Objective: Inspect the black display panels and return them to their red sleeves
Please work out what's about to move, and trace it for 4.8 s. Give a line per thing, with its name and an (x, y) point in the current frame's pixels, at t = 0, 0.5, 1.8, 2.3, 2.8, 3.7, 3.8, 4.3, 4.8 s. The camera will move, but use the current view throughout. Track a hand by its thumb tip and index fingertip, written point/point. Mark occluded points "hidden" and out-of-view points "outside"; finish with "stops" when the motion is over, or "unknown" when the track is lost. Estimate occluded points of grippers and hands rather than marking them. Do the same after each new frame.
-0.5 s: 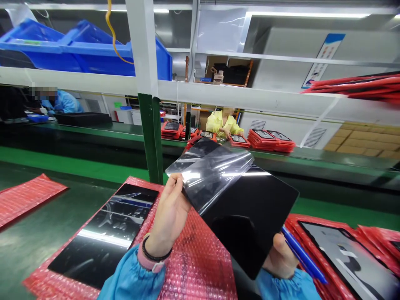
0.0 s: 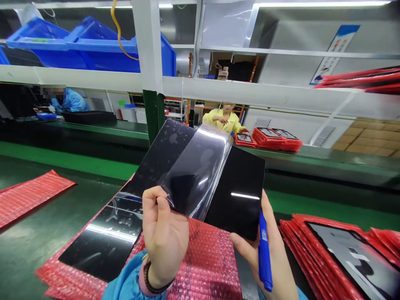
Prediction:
black display panel with clear film: (199, 179) (206, 182) (200, 202) (209, 215) (219, 230) (218, 227) (219, 229) (225, 233) (241, 243)
blue pen: (264, 248) (290, 260) (310, 284) (326, 287) (304, 283) (275, 254) (274, 255) (317, 266) hidden
left hand: (159, 195)/(163, 194) (156, 174)/(156, 174) (155, 169)/(157, 170) (167, 174)/(168, 179) (179, 184)/(183, 193) (179, 194)/(184, 206) (180, 196)/(185, 208) (183, 210)/(190, 224) (197, 226)/(204, 226)
right hand: (231, 227)/(260, 189) (253, 246)/(258, 191) (256, 235)/(243, 240) (260, 235)/(245, 229) (244, 232)/(235, 234) (244, 236)/(273, 220) (244, 236)/(272, 221) (253, 248)/(271, 251) unknown

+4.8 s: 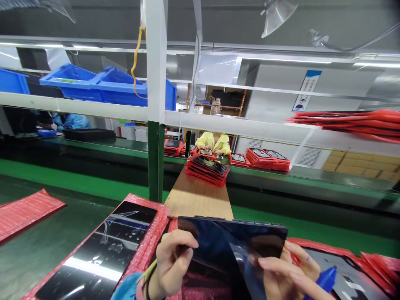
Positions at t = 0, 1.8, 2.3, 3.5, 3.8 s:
black display panel with clear film: (228, 262) (247, 263) (233, 266) (233, 267) (238, 263)
blue pen: hidden (296, 248) (288, 244) (296, 248) (290, 242)

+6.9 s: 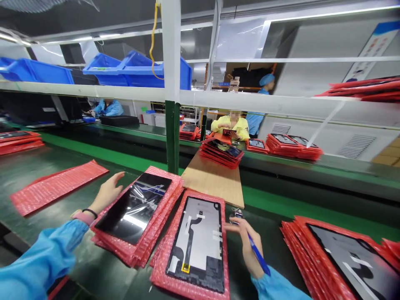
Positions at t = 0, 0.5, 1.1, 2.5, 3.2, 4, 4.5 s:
black display panel with clear film: (199, 240) (199, 240) (197, 235) (214, 180) (213, 176) (229, 187) (236, 183)
blue pen: (258, 253) (236, 258) (236, 253) (283, 214) (268, 212) (286, 205) (289, 217)
left hand: (135, 185)/(132, 175) (176, 224)/(179, 216) (180, 216)/(180, 209) (201, 169)/(201, 159) (203, 170)/(205, 166) (209, 190)/(229, 190) (222, 215)/(236, 219)
right hand: (241, 219)/(232, 217) (208, 245)/(219, 256) (212, 245)/(223, 254) (246, 187)/(244, 180) (238, 183)/(242, 180) (271, 185)/(251, 186) (266, 196)/(251, 184)

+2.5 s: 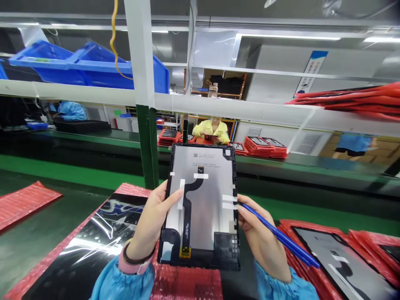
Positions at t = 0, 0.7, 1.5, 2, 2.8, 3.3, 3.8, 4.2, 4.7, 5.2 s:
black display panel with clear film: (201, 205) (201, 198) (220, 214) (228, 207) (191, 186) (178, 183) (180, 184) (183, 184) (190, 203) (187, 209)
blue pen: (281, 237) (263, 232) (286, 229) (289, 240) (271, 237) (240, 247) (254, 242) (255, 252) (274, 260) (295, 269)
left hand: (185, 188)/(184, 175) (187, 190)/(190, 183) (196, 215)/(219, 214) (215, 256)/(235, 262) (152, 183)/(154, 183) (141, 210)/(144, 208) (137, 183)/(139, 180) (138, 183)/(139, 180) unknown
right hand: (238, 205)/(234, 195) (228, 199)/(231, 194) (266, 203)/(244, 205) (261, 217)/(242, 200) (244, 208)/(242, 189) (214, 224)/(246, 189) (227, 230)/(232, 189) (224, 242)/(222, 200) (231, 231)/(229, 213) (246, 234)/(236, 221)

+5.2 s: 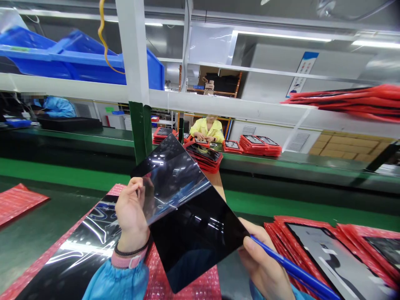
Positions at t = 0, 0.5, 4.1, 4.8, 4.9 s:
black display panel with clear film: (186, 212) (193, 226) (244, 239) (234, 241) (235, 239)
blue pen: (294, 269) (287, 264) (293, 225) (288, 221) (287, 221)
left hand: (139, 183)/(138, 188) (153, 186)/(152, 193) unknown
right hand: (245, 236)/(235, 221) (236, 231)/(227, 229) (264, 213)/(283, 210) (256, 199)/(261, 194) (256, 198)/(261, 196)

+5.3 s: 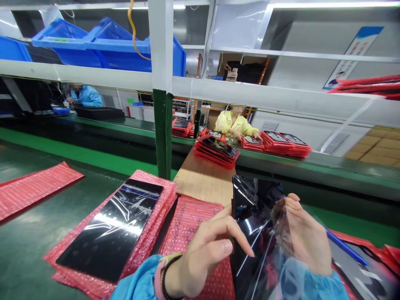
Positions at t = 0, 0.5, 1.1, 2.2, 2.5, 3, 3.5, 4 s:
black display panel with clear film: (266, 243) (262, 247) (259, 242) (254, 250) (254, 251) (223, 257) (194, 263) (194, 268)
blue pen: (337, 241) (356, 254) (354, 253) (328, 233) (317, 230) (272, 228) (227, 230) (228, 236)
left hand: (236, 245)/(254, 263) (227, 223)/(220, 181) (236, 217)/(241, 189) (228, 205)/(232, 186) (226, 202)/(230, 184) (200, 202)/(208, 194) (168, 250)/(168, 235) (176, 239)/(171, 232)

